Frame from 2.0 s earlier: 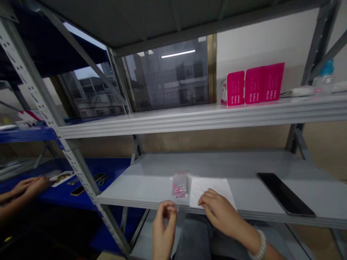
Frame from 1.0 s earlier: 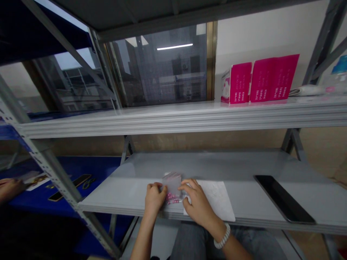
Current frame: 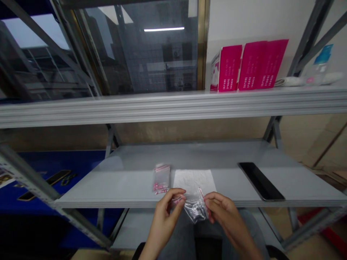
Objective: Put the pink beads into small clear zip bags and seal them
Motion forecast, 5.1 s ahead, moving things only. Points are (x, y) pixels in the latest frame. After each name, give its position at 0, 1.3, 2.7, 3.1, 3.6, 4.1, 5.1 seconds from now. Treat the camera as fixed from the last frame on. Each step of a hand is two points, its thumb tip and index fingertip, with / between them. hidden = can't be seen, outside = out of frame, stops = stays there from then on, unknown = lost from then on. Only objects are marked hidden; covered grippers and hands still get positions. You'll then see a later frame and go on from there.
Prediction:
small clear zip bag: (194, 206) (199, 208) (197, 172) (199, 173) (201, 173) (204, 176) (207, 177)
left hand: (184, 199)/(185, 194) (200, 209)/(196, 221) (201, 181)/(202, 170) (201, 184)/(204, 173) (200, 186)/(203, 173) (204, 181)/(201, 171) (206, 181)/(209, 187)
right hand: (202, 199)/(203, 206) (199, 210)/(206, 219) (202, 180)/(202, 169) (202, 180)/(202, 168) (202, 180)/(202, 168) (204, 180)/(203, 173) (208, 184)/(208, 188)

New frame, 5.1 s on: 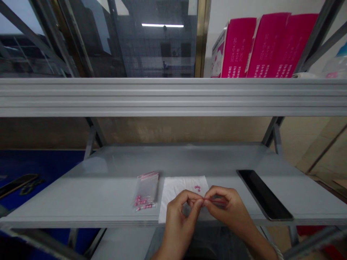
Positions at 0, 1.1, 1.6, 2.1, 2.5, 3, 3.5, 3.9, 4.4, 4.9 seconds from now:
small clear zip bag: (203, 207) (209, 204) (224, 190) stops
small clear zip bag: (146, 191) (146, 191) (146, 191) (145, 191) (148, 191) (175, 182) (198, 194) (200, 213) (198, 215) (198, 210)
left hand: (201, 198)/(204, 206) (192, 185)/(193, 190) (167, 177)/(167, 175) (142, 179)/(141, 181) (147, 182)/(146, 181) (173, 185)/(178, 185) (191, 209)/(205, 209) (199, 207)/(194, 218) (202, 204)/(197, 222) (210, 213)/(197, 217)
right hand: (203, 202)/(203, 206) (210, 186)/(209, 188) (226, 174)/(225, 172) (152, 208)/(144, 189) (171, 205)/(163, 191) (194, 190)/(186, 198) (202, 196)/(206, 207) (195, 212)/(202, 218) (196, 218)/(200, 222) (196, 215)/(197, 217)

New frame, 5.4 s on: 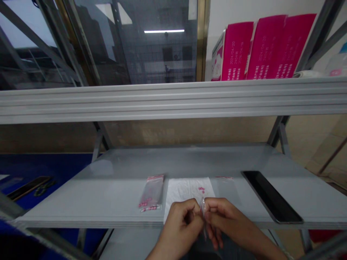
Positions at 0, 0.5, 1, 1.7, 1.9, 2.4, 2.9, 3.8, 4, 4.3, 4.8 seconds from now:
small clear zip bag: (204, 216) (208, 220) (202, 215) (204, 229) (204, 231) (193, 200) (189, 189) (194, 187) (193, 187) (193, 186) (195, 193)
left hand: (200, 218)/(198, 227) (203, 223)/(196, 222) (213, 231)/(210, 201) (201, 215)/(213, 214) (202, 220)/(215, 211) (205, 213)/(203, 191) (195, 198)/(195, 183) (195, 198)/(196, 182) (194, 196)/(194, 182) (194, 194)/(196, 182) (201, 199)/(197, 183)
right hand: (197, 216)/(203, 225) (210, 224)/(217, 230) (213, 207)/(218, 213) (212, 213)/(215, 227) (211, 217)/(214, 234) (216, 198)/(208, 201) (208, 200)/(201, 200) (206, 202)/(200, 201) (207, 201)/(200, 199) (207, 201)/(200, 199) (203, 188)/(202, 197)

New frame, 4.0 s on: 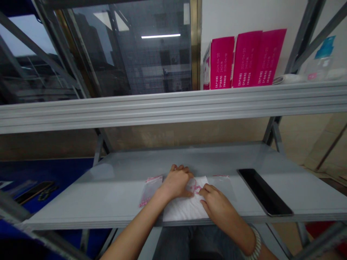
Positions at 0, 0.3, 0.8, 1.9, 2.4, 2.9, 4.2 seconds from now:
small clear zip bag: (191, 186) (191, 185) (193, 191) (206, 209) (208, 206) (217, 184) (222, 193)
left hand: (192, 195)/(192, 182) (192, 193)/(193, 181) (198, 196)/(194, 182) (202, 200)/(201, 210) (203, 197)/(202, 205) (211, 172)/(211, 176) (152, 202)/(155, 190)
right hand: (204, 199)/(198, 197) (205, 199)/(198, 198) (200, 186)/(199, 195) (204, 203)/(205, 206) (209, 199)/(211, 203) (225, 175)/(224, 177) (166, 206)/(151, 192)

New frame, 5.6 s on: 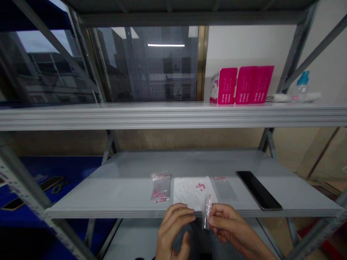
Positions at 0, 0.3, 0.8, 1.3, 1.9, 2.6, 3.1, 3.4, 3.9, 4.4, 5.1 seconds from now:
small clear zip bag: (207, 212) (206, 221) (205, 223) (205, 201) (198, 207) (190, 181) (191, 183) (191, 182) (200, 199) (207, 207) (219, 208)
left hand: (187, 230)/(197, 222) (204, 226)/(202, 235) (211, 221)/(208, 242) (206, 212)/(203, 207) (211, 216)/(205, 193) (193, 186)/(196, 178) (192, 191)/(195, 179) (192, 190)/(195, 180) (209, 204)/(199, 190) (205, 196)/(203, 204) (215, 196)/(216, 204)
right hand: (206, 219)/(211, 222) (207, 230)/(214, 232) (204, 233)/(209, 235) (214, 206)/(219, 211) (212, 207)/(206, 204) (207, 189)/(204, 193) (201, 192)/(197, 195) (201, 191)/(197, 195) (201, 191)/(202, 195) (208, 200)/(207, 202) (220, 199)/(223, 203)

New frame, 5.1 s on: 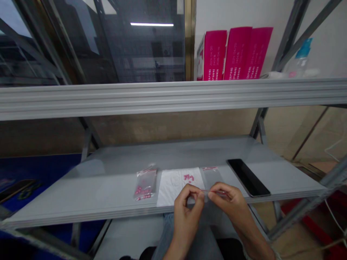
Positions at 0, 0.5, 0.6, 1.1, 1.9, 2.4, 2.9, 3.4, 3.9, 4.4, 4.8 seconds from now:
small clear zip bag: (206, 203) (217, 184) (216, 178) stops
small clear zip bag: (146, 183) (146, 183) (146, 183) (149, 177) (160, 192) (180, 203) (176, 217) (177, 220) (179, 211) (182, 211) (181, 215)
left hand: (201, 191)/(202, 200) (205, 172)/(207, 174) (207, 171)/(208, 169) (160, 184)/(160, 178) (149, 206)/(156, 207) (142, 209)/(148, 203) (184, 211)/(174, 232) (180, 213)/(179, 233) (183, 214)/(179, 211) (191, 224)/(188, 193) (188, 225)/(200, 213)
right hand: (207, 194)/(210, 197) (223, 171)/(221, 173) (222, 166)/(219, 169) (196, 180)/(183, 178) (173, 177)/(171, 185) (185, 206)/(190, 209) (177, 230)/(182, 225) (176, 219)/(182, 230) (194, 209)/(200, 214) (196, 200)/(196, 205) (189, 226)/(187, 237)

